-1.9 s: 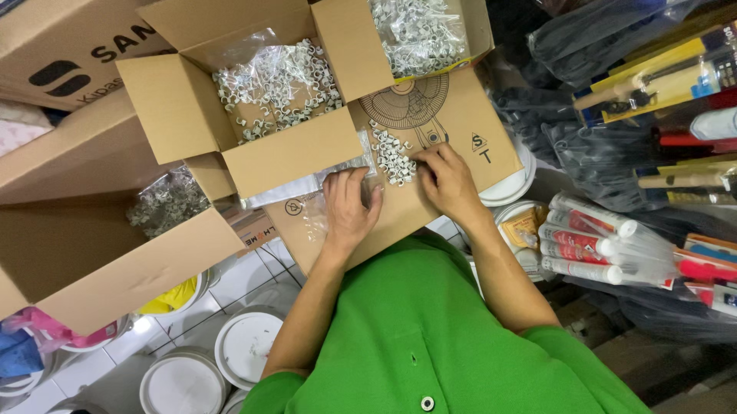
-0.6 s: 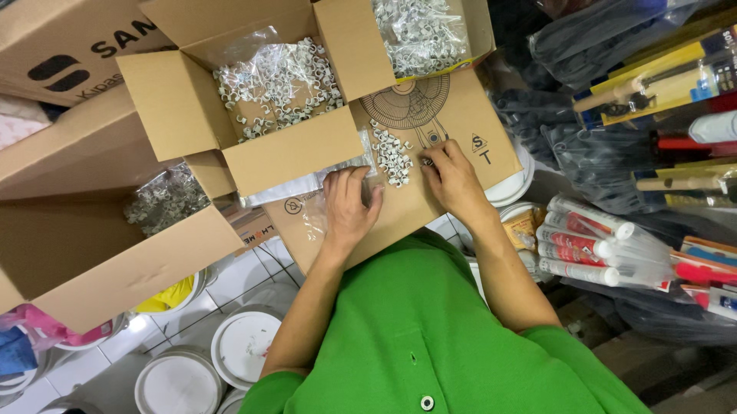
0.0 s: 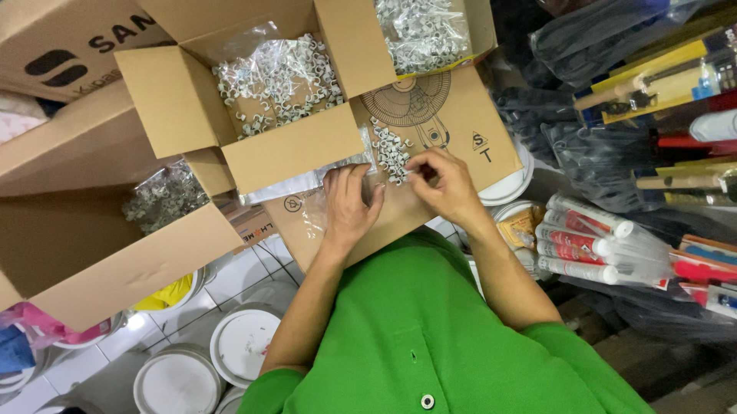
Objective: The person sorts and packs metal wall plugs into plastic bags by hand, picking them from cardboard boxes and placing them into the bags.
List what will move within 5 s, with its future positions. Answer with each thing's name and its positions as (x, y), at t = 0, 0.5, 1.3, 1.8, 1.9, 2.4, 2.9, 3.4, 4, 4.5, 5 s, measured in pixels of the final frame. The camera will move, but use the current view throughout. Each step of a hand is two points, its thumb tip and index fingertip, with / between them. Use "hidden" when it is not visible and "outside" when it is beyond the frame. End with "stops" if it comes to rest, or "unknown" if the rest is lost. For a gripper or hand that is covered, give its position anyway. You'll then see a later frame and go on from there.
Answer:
small white clip: (410, 171) (386, 175) (390, 176) hidden hidden hidden hidden hidden hidden hidden hidden
left hand: (379, 188)/(366, 164) (379, 189)/(366, 162) (378, 187)/(353, 167) (380, 189)/(352, 167) (380, 188)/(353, 167) (376, 193)/(352, 164) (377, 194)/(353, 166) (385, 195)/(362, 169) (385, 200)/(373, 171) stops
right hand: (410, 176)/(411, 166) (389, 181)/(390, 171) (390, 182)/(394, 170) (417, 158)/(415, 149) (414, 164)/(414, 151) (371, 197)/(387, 180) (369, 200)/(374, 186) (392, 196)/(372, 203) (386, 213)/(374, 204) (387, 200)/(375, 193) (378, 195)/(377, 187)

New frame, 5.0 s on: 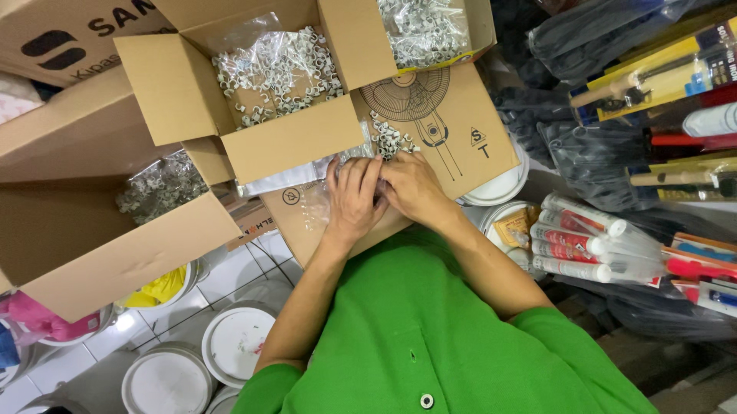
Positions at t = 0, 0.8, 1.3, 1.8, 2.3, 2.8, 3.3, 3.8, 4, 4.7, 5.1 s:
small clear plastic bag: (375, 187) (366, 184) (361, 183) (361, 182) (359, 181) (358, 180) (362, 180) (362, 179) (355, 178) (344, 177) (344, 180)
small white clip: hidden hidden hidden (413, 150) (413, 155) (372, 178) hidden hidden hidden hidden hidden
left hand: (386, 194)/(377, 155) (374, 185)/(365, 161) (379, 178)/(361, 162) (379, 178)/(356, 157) (377, 178)/(350, 156) (378, 184)/(352, 156) (378, 179)/(354, 156) (377, 179)/(354, 154) (373, 177)/(348, 155) (344, 165)/(327, 142) (345, 165)/(329, 143)
right hand: (380, 186)/(379, 178) (377, 198)/(369, 187) (450, 152)/(439, 133) (415, 156)/(415, 145) (412, 160)/(414, 148) (372, 189)/(371, 171) (412, 143)/(408, 125) (408, 141)/(405, 132) (410, 142)/(410, 127) (356, 222)/(348, 203) (361, 211)/(357, 200)

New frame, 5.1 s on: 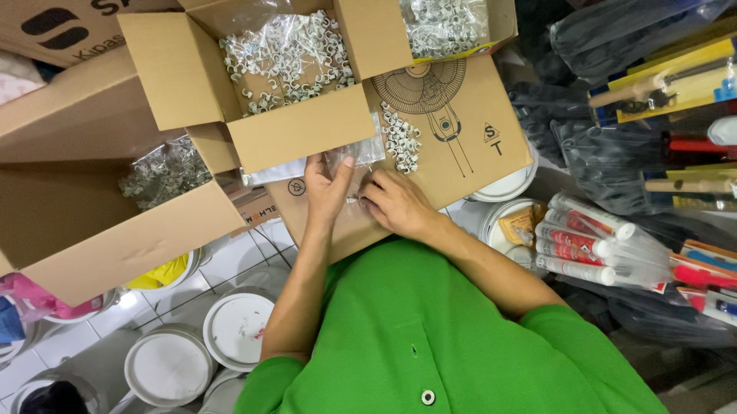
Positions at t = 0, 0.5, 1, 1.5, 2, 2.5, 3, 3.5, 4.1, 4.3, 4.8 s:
small clear plastic bag: (350, 174) (361, 171) (363, 172) (366, 172) (365, 174) (371, 179) (368, 178) (365, 175) stops
small white clip: (359, 198) (395, 164) (382, 159) hidden hidden hidden hidden hidden hidden hidden hidden
left hand: (351, 158)/(336, 135) (380, 172)/(357, 146) (381, 175)/(362, 149) (378, 179)/(364, 147) (375, 176)/(362, 153) (382, 183)/(371, 154) (389, 182)/(372, 157) (382, 174)/(366, 156) stops
right hand: (366, 206)/(362, 194) (397, 173)/(400, 160) (388, 167)/(387, 152) (377, 179)/(379, 169) (375, 190)/(371, 171) (376, 204)/(368, 173) (384, 218)/(376, 197) (392, 199)/(380, 168) (426, 148)/(417, 123) (414, 138)/(408, 120) (410, 138)/(412, 126)

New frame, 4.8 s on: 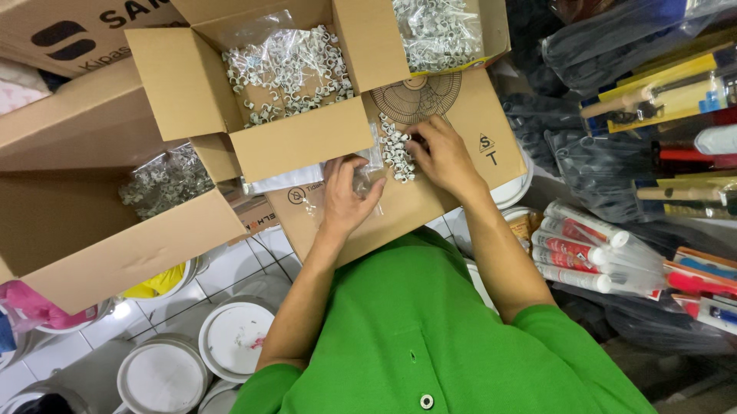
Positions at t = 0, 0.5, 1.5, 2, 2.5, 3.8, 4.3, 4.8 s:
small white clip: hidden hidden hidden hidden (411, 144) (384, 175) hidden hidden
right hand: (408, 145)/(410, 134) (417, 146)/(417, 138) (437, 140)/(431, 127) (414, 151)/(406, 136) (418, 149)/(412, 137) (386, 182)/(389, 168) (440, 148)/(432, 134) (411, 158)/(413, 149)

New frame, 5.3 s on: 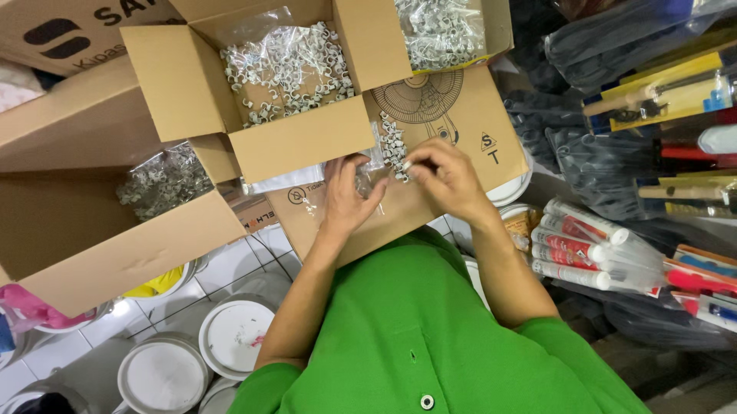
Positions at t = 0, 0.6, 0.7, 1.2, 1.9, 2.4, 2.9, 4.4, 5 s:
right hand: (412, 169)/(410, 161) (433, 150)/(427, 140) (432, 162)/(424, 149) (423, 166)/(417, 154) (429, 169)/(419, 155) (422, 166)/(422, 154) (384, 183)/(377, 165) (390, 187)/(387, 167) (402, 191)/(400, 171)

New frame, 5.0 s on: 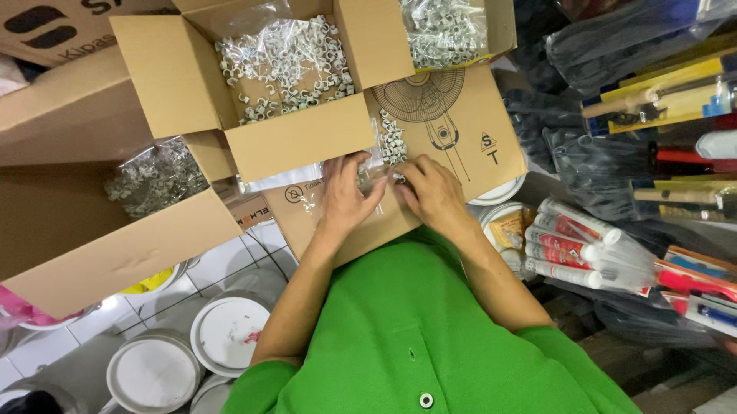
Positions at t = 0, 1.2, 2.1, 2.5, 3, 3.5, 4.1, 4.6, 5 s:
small white clip: (398, 178) (418, 174) (408, 175) (384, 171) (383, 176) (388, 178) (381, 179) hidden hidden
right hand: (400, 190)/(398, 169) (424, 178)/(428, 171) (413, 179)/(416, 170) (393, 175)/(393, 166) (391, 179)/(393, 172) (398, 187)/(398, 176) (387, 180)/(387, 170) (406, 164)/(404, 156) (376, 198)/(379, 185)

